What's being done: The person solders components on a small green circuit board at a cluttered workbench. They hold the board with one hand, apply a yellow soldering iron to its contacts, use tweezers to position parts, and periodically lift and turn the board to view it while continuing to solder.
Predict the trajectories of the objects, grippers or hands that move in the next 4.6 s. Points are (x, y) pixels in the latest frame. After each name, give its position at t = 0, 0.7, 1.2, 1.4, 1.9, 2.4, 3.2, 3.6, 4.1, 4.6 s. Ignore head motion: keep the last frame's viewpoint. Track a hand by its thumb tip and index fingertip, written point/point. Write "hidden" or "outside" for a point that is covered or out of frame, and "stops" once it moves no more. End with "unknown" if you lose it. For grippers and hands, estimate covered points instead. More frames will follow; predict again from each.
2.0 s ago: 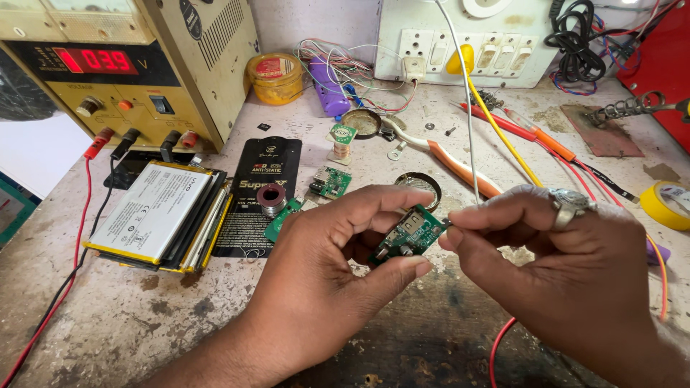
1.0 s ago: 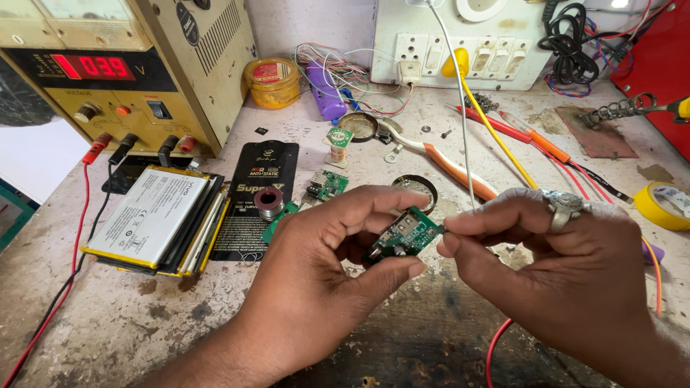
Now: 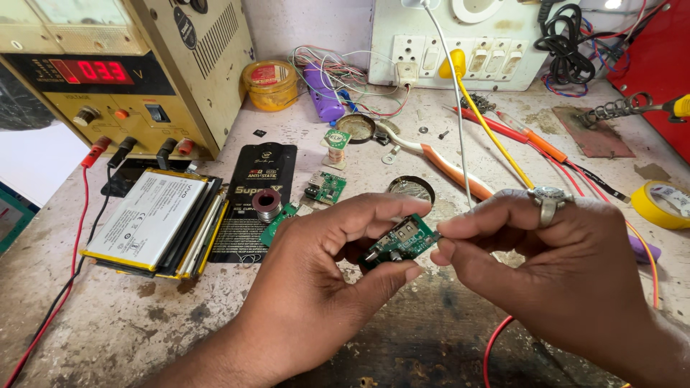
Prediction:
small grey metal strip: hidden hidden hidden hidden (440, 215) (440, 209) (440, 230) hidden hidden hidden
left hand: (413, 273)/(424, 207) (407, 272)/(422, 211) (406, 274)/(419, 216) (406, 272)/(416, 214) (422, 276)/(425, 204) (416, 272)/(423, 200) (407, 274)/(427, 210) (406, 276)/(432, 219) (405, 272)/(435, 226) (404, 273)/(436, 227)
right hand: (459, 256)/(451, 239) (457, 262)/(450, 245) (459, 268)/(449, 244) (453, 264)/(446, 244) (458, 236)/(456, 216) (462, 230)/(452, 202) (464, 251)/(459, 227) (456, 252)/(463, 230) (458, 256)/(466, 233) (459, 261)/(465, 241)

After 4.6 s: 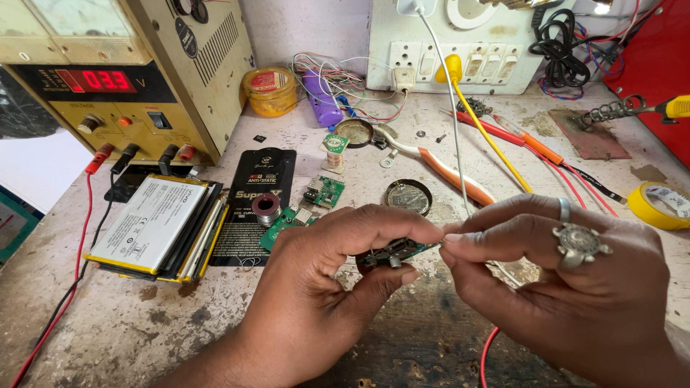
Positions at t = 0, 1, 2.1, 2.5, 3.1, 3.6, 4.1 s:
small green circuit board: (395, 253) (396, 254) (397, 258) (397, 259) (396, 257) (396, 257) (384, 240)
small grey metal strip: hidden (432, 251) (429, 258) (428, 256) (424, 252) (419, 248) (421, 219)
left hand: (402, 275)/(433, 230) (409, 283)/(433, 226) (413, 292)/(432, 222) (412, 291)/(431, 226) (413, 290)/(429, 233) (414, 289)/(427, 235) (396, 266)/(399, 221)
right hand: (456, 263)/(462, 243) (453, 267)/(450, 249) (453, 260)/(449, 249) (452, 264)/(445, 252) (444, 252)/(434, 245) (437, 248)/(430, 248) (564, 109)/(583, 98)

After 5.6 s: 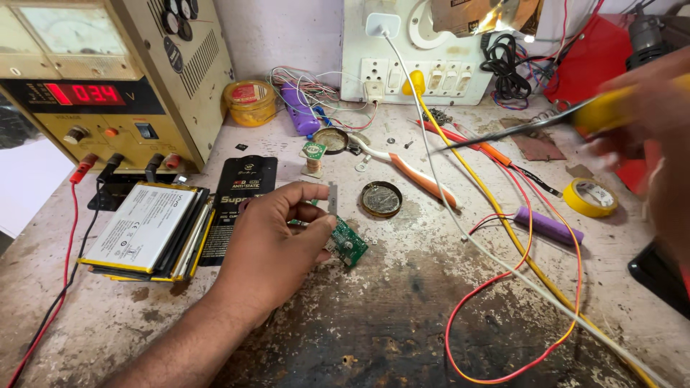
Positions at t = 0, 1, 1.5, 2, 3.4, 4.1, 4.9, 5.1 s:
yellow soldering iron: (593, 113) (468, 169) (495, 213) (483, 224) (472, 234) (485, 234) (492, 243) (492, 245)
small grey metal strip: (332, 200) (347, 205) (346, 202) (345, 202) (344, 198) (351, 205) stops
left hand: (333, 222)/(331, 192) (339, 223)/(337, 208) (338, 220)/(334, 206) (334, 221)/(332, 203) (331, 215)/(318, 202) (338, 219)/(309, 221) (339, 222)/(304, 226) (339, 223)/(304, 227)
right hand: (575, 105)/(586, 100) (474, 158)/(475, 156) (536, 199)/(540, 190) (524, 214)/(533, 192) (509, 233)/(517, 204) (527, 236)/(527, 200) (535, 250)/(535, 215) (538, 260)/(538, 222)

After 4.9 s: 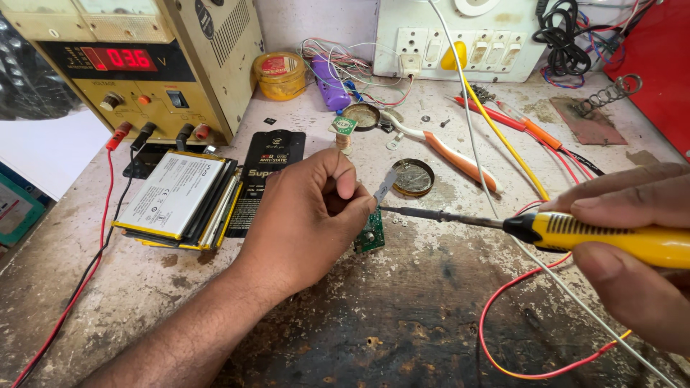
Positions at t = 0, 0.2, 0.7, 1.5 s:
yellow soldering iron: (544, 230) (544, 232) (539, 247) (542, 249)
right hand: (588, 242)/(591, 203) (591, 254)/(594, 212) (582, 271)/(587, 227) (585, 272)/(592, 229)

